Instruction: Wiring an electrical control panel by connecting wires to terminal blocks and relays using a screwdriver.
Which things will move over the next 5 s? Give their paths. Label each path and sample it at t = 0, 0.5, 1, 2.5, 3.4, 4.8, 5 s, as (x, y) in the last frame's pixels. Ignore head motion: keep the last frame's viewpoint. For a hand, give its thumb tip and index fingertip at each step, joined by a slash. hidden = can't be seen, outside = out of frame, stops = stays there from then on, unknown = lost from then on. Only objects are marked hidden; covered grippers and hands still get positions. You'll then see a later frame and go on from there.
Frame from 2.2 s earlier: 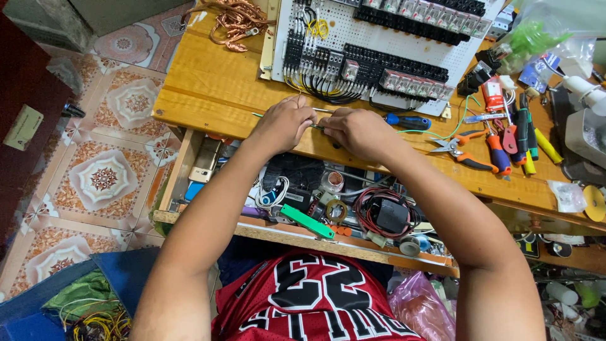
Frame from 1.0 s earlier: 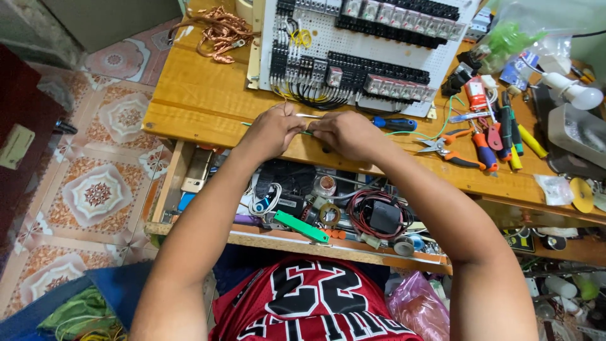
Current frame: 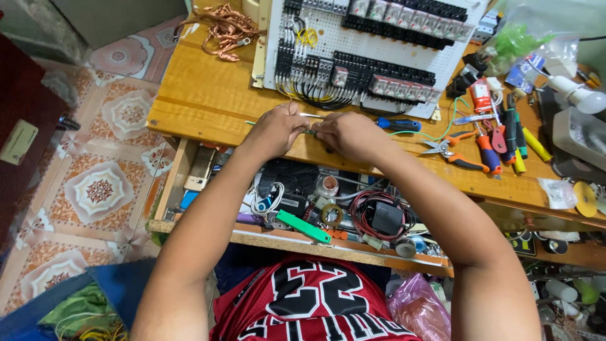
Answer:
thin green wire: (413, 133) (413, 133) (411, 132) (413, 132) (384, 140) (356, 126) (359, 120)
left hand: (304, 129)/(303, 133) (303, 130)/(302, 132) (302, 129)/(303, 132) (303, 129)/(303, 129) (312, 124)/(310, 122) (308, 117)/(304, 109) (303, 109)/(300, 105)
right hand: (320, 136)/(319, 136) (323, 138)/(321, 137) (323, 138)/(325, 140) (327, 140)/(326, 140) (326, 194)/(318, 175) (237, 101)/(239, 106) (308, 123)/(310, 137)

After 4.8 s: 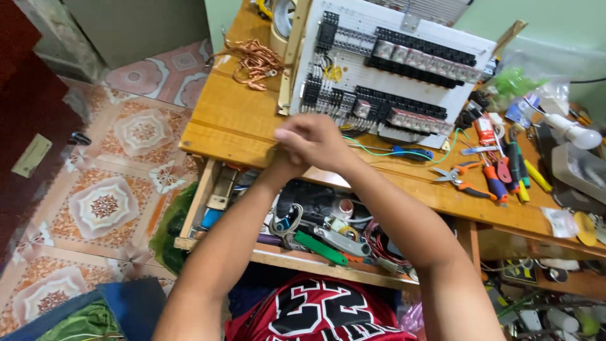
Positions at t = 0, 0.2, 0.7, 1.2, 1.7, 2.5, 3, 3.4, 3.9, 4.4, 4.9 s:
thin green wire: (379, 153) (378, 148) (394, 157) (398, 167) (382, 131) (393, 146) (376, 146) (420, 158) (366, 152) (390, 161) (375, 153)
strip of green wire insulation: hidden hidden (321, 186) (344, 198) (299, 152) (209, 57) (192, 70) hidden hidden hidden hidden
left hand: (329, 143)/(325, 136) (326, 135)/(323, 132) (336, 149)/(329, 146) (344, 151)/(337, 150) (325, 126)/(317, 128) (314, 135)/(312, 136) (306, 135)/(296, 139) (322, 139)/(307, 147) (360, 140)/(361, 136) (378, 160)/(377, 150) (351, 148)/(352, 142)
right hand: (275, 128)/(275, 133) (333, 150)/(334, 162) (332, 158)/(328, 165) (345, 173)/(342, 180) (318, 227)/(315, 232) (221, 68)/(231, 74) (180, 48)/(196, 54) (226, 67)/(234, 68) (374, 161)/(371, 153) (399, 159)/(395, 165) (392, 159)/(392, 157)

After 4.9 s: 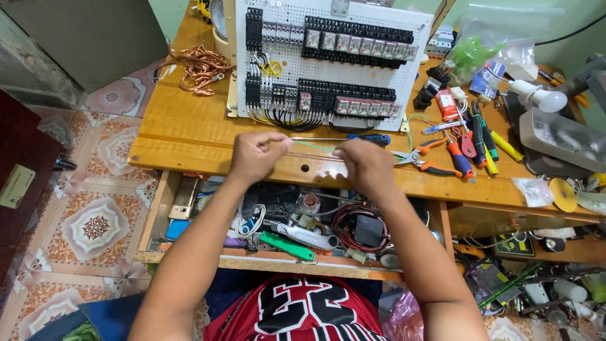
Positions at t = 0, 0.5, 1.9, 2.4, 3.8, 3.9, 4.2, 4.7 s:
thin green wire: (317, 147) (328, 125) (333, 136) (344, 140) (354, 143) stops
left hand: (289, 145)/(290, 139) (271, 134)/(269, 129) (288, 153)/(285, 151) (285, 160)/(286, 157) (248, 119)/(237, 111) (268, 131)/(269, 125) (295, 151)/(297, 143) (290, 149)/(291, 148)
right hand: (338, 151)/(338, 149) (387, 117)/(387, 122) (383, 136)/(380, 120) (298, 163)/(297, 154) (310, 158)/(300, 157) (309, 157)/(301, 155) stops

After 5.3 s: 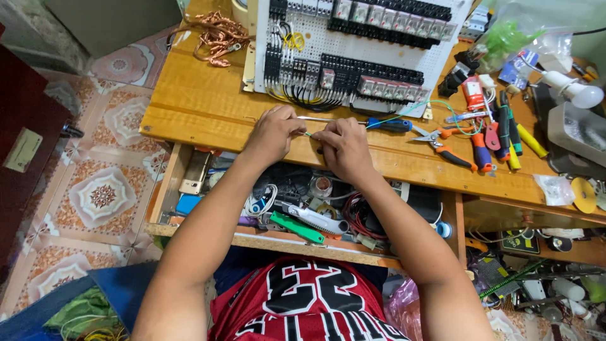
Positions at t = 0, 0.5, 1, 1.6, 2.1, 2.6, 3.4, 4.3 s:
thin green wire: (379, 123) (357, 129) (356, 126) (381, 120) (380, 119) (378, 119) (381, 119) (384, 119)
white and grey utility knife: (317, 220) (300, 210) (310, 206) (313, 137) (309, 135) (307, 135) stops
left hand: (294, 130)/(303, 133) (290, 131)/(301, 137) (289, 130)/(299, 139) (288, 130)/(298, 137) (285, 131)/(298, 136) (288, 131)/(290, 129) stops
right hand: (324, 140)/(317, 140) (308, 218)/(307, 198) (323, 225)/(304, 193) (320, 142)/(310, 133) (320, 141)/(310, 134) (319, 139)/(311, 135) (319, 139)/(312, 134) (315, 142)/(314, 140)

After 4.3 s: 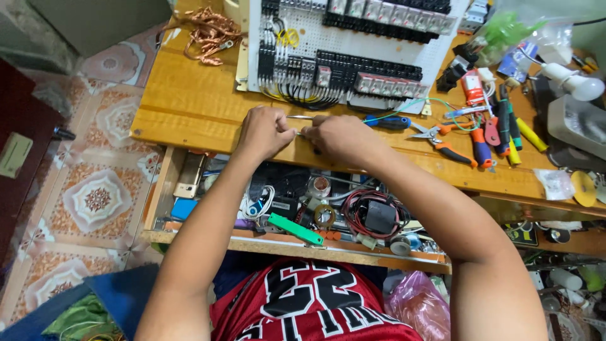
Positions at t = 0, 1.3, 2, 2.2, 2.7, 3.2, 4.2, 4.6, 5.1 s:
right hand: (314, 142)/(312, 140) (310, 139)/(308, 136) (308, 139)/(308, 136) (308, 138)/(308, 136) (310, 140)/(311, 137) (308, 140)/(306, 137) (307, 139)/(305, 136) (304, 137)/(304, 136) (305, 139)/(301, 133)

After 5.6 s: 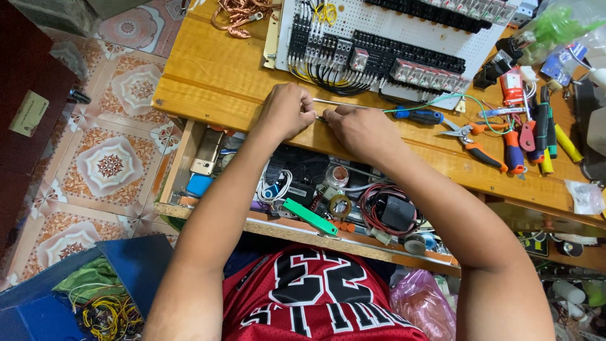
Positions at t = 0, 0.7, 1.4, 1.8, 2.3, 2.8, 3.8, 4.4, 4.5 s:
thin green wire: (405, 110) (410, 109) (409, 108) (411, 109) (414, 108) (417, 108) (422, 107) (427, 107) (431, 106)
white and grey utility knife: (323, 118) (326, 119) (328, 120) (332, 122) (338, 124) (343, 125) (348, 127) (362, 130) (361, 129)
right hand: (333, 126)/(331, 122) (338, 128)/(336, 127) (339, 128)/(337, 126) (340, 129)/(340, 126) (344, 129)/(345, 128) (351, 131)/(348, 127) (358, 131)/(351, 126) (372, 135)/(368, 132) (370, 134)/(368, 130)

